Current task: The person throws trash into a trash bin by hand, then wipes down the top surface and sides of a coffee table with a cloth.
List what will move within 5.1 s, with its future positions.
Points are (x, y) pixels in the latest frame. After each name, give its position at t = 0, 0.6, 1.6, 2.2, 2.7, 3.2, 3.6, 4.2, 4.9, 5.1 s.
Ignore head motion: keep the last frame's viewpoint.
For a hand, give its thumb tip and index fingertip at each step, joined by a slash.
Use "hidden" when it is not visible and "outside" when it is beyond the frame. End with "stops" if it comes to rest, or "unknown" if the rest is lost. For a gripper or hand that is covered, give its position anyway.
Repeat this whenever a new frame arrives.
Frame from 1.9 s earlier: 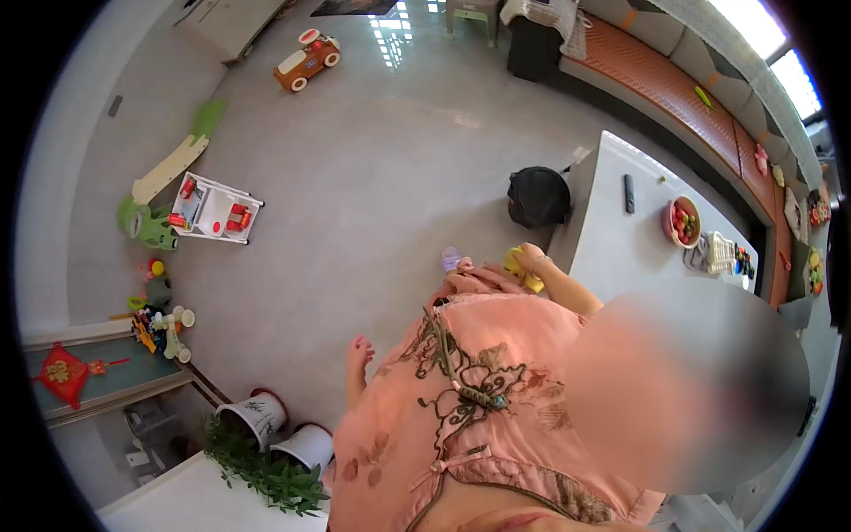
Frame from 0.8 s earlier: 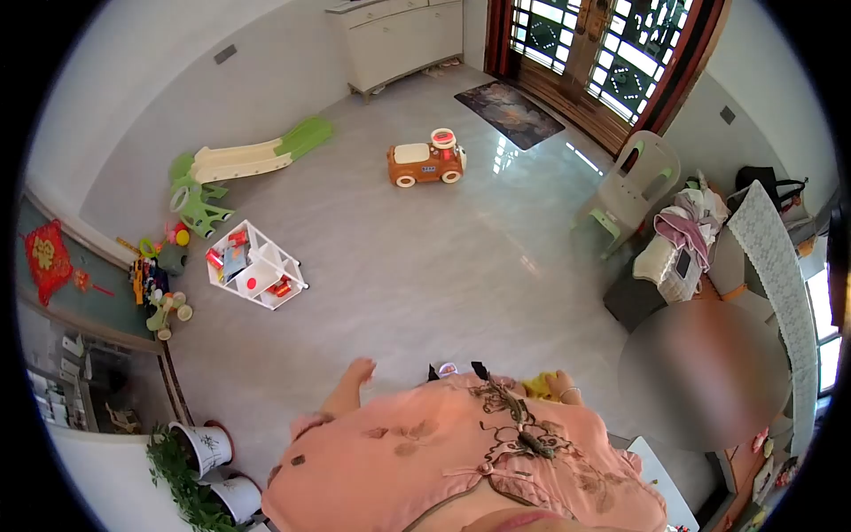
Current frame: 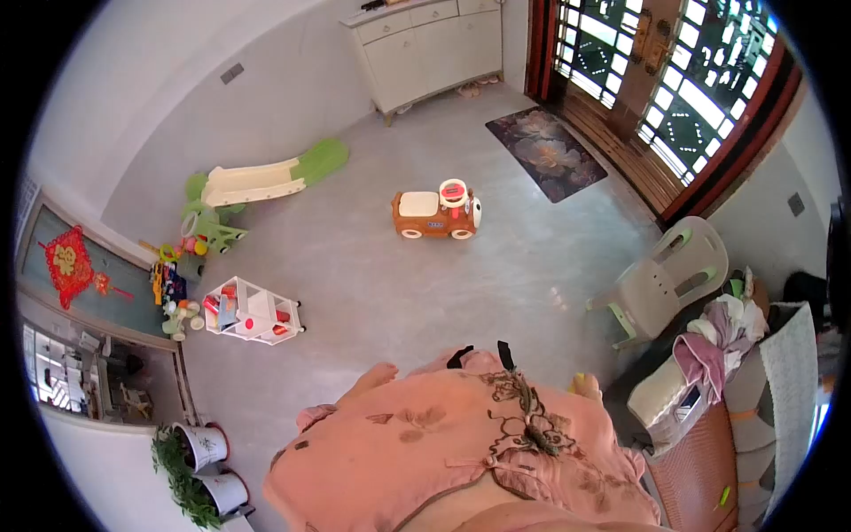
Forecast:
yellow cleaning cloth: (580, 380) (581, 261) (536, 110) (482, 125) (436, 118) (423, 146) (442, 163) (435, 180) (416, 222) (408, 244)
left hand: (398, 368)/(399, 368) (440, 247)/(440, 250) (462, 173)/(463, 178) (487, 220)/(487, 228) (483, 183)/(482, 191) (548, 219)/(547, 224) (565, 229)/(562, 234) (577, 229)/(576, 234) (538, 295)/(537, 302) (531, 311)/(529, 321)
right hand: (573, 373)/(579, 375) (587, 245)/(595, 250) (533, 112)/(532, 109) (476, 113)/(478, 113) (429, 119)/(427, 120) (412, 146)/(407, 146) (426, 159)/(422, 160) (424, 183)/(415, 184) (405, 222)/(399, 222) (396, 252)/(391, 251)

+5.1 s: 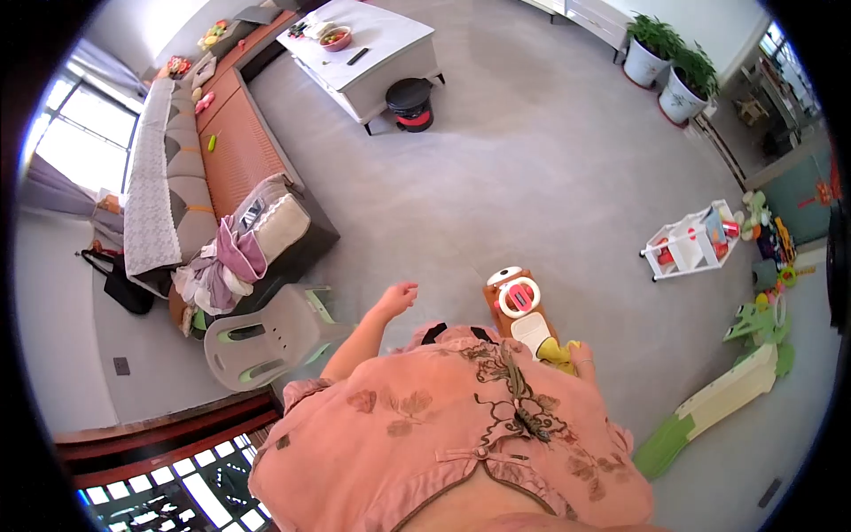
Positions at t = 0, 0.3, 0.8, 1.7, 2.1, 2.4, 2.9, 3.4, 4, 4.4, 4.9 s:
yellow cleaning cloth: (556, 354) (542, 294) (508, 263) (510, 212) (529, 170) (542, 129) (549, 145) (530, 113) (491, 37) (482, 33) (505, 39)
left hand: (414, 289)/(416, 281) (364, 300)/(365, 301) (347, 208)/(351, 209) (351, 212)/(354, 214) (381, 164)/(382, 170) (406, 113)/(407, 117) (398, 126)/(398, 132) (410, 88)/(409, 95) (399, 81)/(399, 87) (425, 87)/(418, 98) (447, 63)/(449, 69)
right hand: (567, 341)/(573, 342) (548, 289)/(556, 291) (522, 250)/(533, 257) (519, 200)/(530, 205) (534, 158)/(543, 164) (547, 121)/(555, 126) (550, 138)/(558, 143) (537, 105)/(545, 114) (498, 30)/(505, 29) (487, 30)/(488, 31) (507, 39)/(512, 42)

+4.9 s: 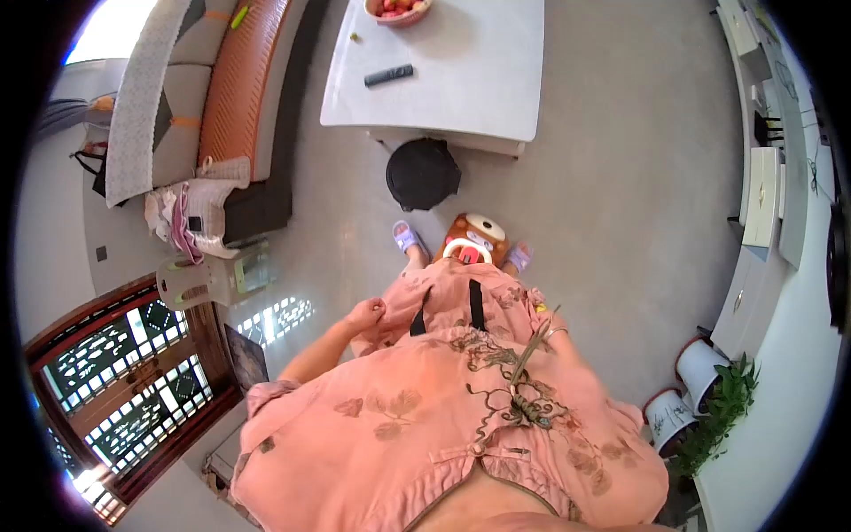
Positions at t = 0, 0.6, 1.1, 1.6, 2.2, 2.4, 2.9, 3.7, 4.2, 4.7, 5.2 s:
yellow cleaning cloth: (541, 310) (554, 239) (488, 190) (477, 186) (485, 204) (485, 198) (470, 204) (402, 182) (377, 186) (381, 193) (394, 170)
black lidded trash bin: (423, 174) (423, 174) (423, 174) (423, 174) (423, 174) (423, 174) (425, 166) (338, 211) stops
left hand: (381, 311)/(384, 308) (451, 245)/(451, 239) (469, 258)/(472, 256) (462, 260)/(465, 258) (453, 243)/(455, 241) (403, 182)/(402, 173) (392, 165)/(396, 164) (330, 232)/(334, 231) (341, 219)/(345, 214) (353, 178)/(354, 164) (373, 164)/(371, 161)
right hand: (531, 323)/(537, 325) (555, 232)/(566, 234) (496, 191)/(502, 191) (481, 201)/(488, 200) (487, 196)/(493, 194) (489, 189)/(493, 188) (480, 195)/(484, 193) (404, 166)/(404, 156) (371, 174)/(365, 169) (398, 198)/(385, 191) (421, 162)/(421, 158)

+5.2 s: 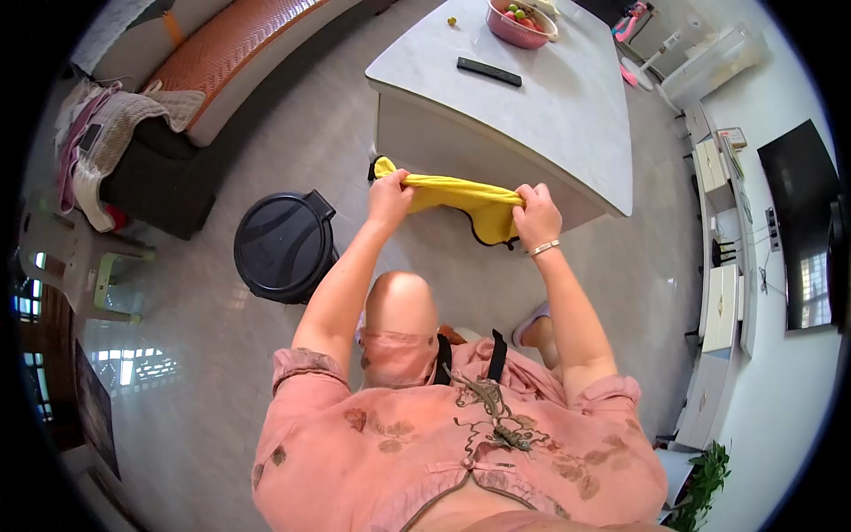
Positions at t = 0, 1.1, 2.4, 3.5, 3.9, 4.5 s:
yellow cleaning cloth: (455, 198) (420, 126) (510, 168) (519, 218) (532, 179) (467, 171)
left hand: (413, 180)/(409, 175) (414, 106)/(384, 97) (505, 151)/(477, 132) (505, 222)/(524, 220) (513, 178)/(536, 171) (454, 175)/(468, 162)
right hand: (520, 198)/(521, 192) (446, 163)/(447, 136) (524, 201)/(537, 176) (522, 234)/(532, 223) (539, 187)/(554, 178) (470, 189)/(476, 171)

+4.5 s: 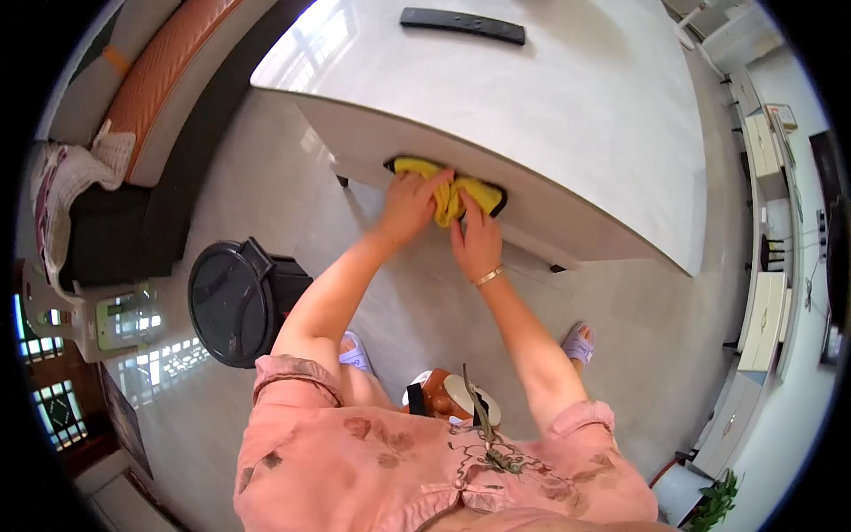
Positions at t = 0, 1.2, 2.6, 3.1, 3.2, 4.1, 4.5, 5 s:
yellow cleaning cloth: (448, 190) (365, 174) (455, 216) (344, 167) (356, 175) (595, 264) (686, 286) (659, 244)
left hand: (430, 196)/(450, 174) (369, 173)/(346, 159) (440, 203)/(422, 200) (342, 160)/(324, 145) (356, 162)/(330, 150) (587, 265)/(582, 255) (625, 282)/(668, 238) (602, 207)/(672, 186)
right hand: (454, 217)/(461, 190) (391, 219)/(387, 181) (473, 218)/(465, 220) (370, 178)/(363, 187) (382, 179)/(376, 192) (603, 265)/(603, 263) (696, 276)/(716, 272) (662, 247)/(690, 230)

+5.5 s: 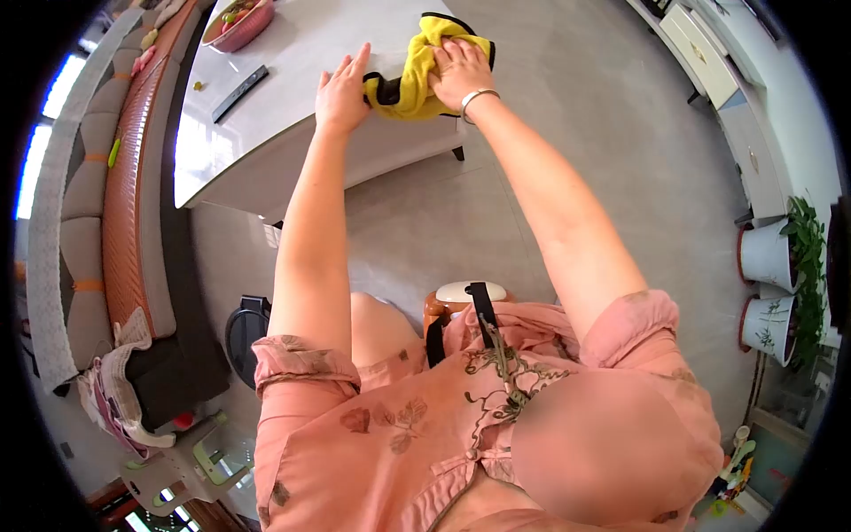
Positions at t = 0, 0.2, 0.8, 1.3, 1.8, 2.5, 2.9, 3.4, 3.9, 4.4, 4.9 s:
yellow cleaning cloth: (423, 69) (424, 70) (439, 54) (455, 46) (461, 46) (452, 41) (561, 10) (623, 63) (611, 45) (584, 32) (580, 20)
left hand: (367, 91)/(367, 41) (368, 92)/(367, 42) (364, 88)/(370, 36) (372, 92)/(358, 36) (372, 94)/(369, 41) (379, 89)/(368, 33) outside (441, 1)/outside (426, 3)/outside outside (416, 0)/outside
right hand: (427, 69)/(433, 41) (426, 70)/(431, 43) (431, 72)/(432, 43) (443, 61)/(438, 40) (448, 59)/(440, 45) (450, 50)/(445, 38) outside (650, 52)/(638, 44) (630, 34)/(619, 31) (598, 17)/(586, 16) (590, 4)/(578, 1)

